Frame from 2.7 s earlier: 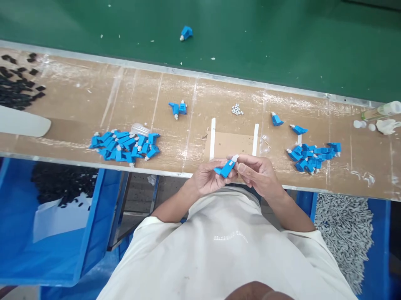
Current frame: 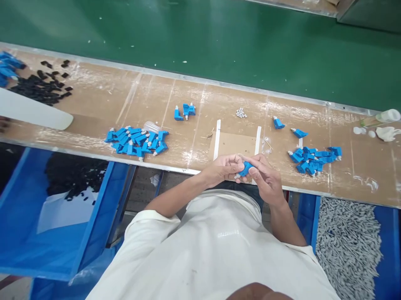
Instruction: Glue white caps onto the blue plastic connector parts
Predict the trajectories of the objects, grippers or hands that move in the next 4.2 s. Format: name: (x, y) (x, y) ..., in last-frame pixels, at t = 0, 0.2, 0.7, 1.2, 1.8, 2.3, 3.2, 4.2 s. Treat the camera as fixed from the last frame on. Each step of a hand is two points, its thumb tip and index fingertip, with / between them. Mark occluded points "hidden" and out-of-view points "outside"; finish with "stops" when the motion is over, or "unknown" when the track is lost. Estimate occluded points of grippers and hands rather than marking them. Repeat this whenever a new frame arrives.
blue connector with white tip: (245, 169) (233, 158) (222, 144) (224, 144) (231, 144) (235, 147) (234, 149) (225, 143)
left hand: (248, 167)/(241, 170) (230, 158)/(233, 155) (223, 146)/(226, 140) (224, 148)/(228, 140) (230, 146)/(234, 146) (235, 149)/(239, 149) (234, 150)/(239, 151) (223, 145)/(230, 144)
right hand: (251, 169)/(239, 160) (257, 163)/(253, 147) (242, 153)/(240, 154) (244, 159)/(238, 159) (253, 152)/(250, 154) (251, 151)/(248, 149) (245, 154)/(242, 153) (248, 117)/(246, 120)

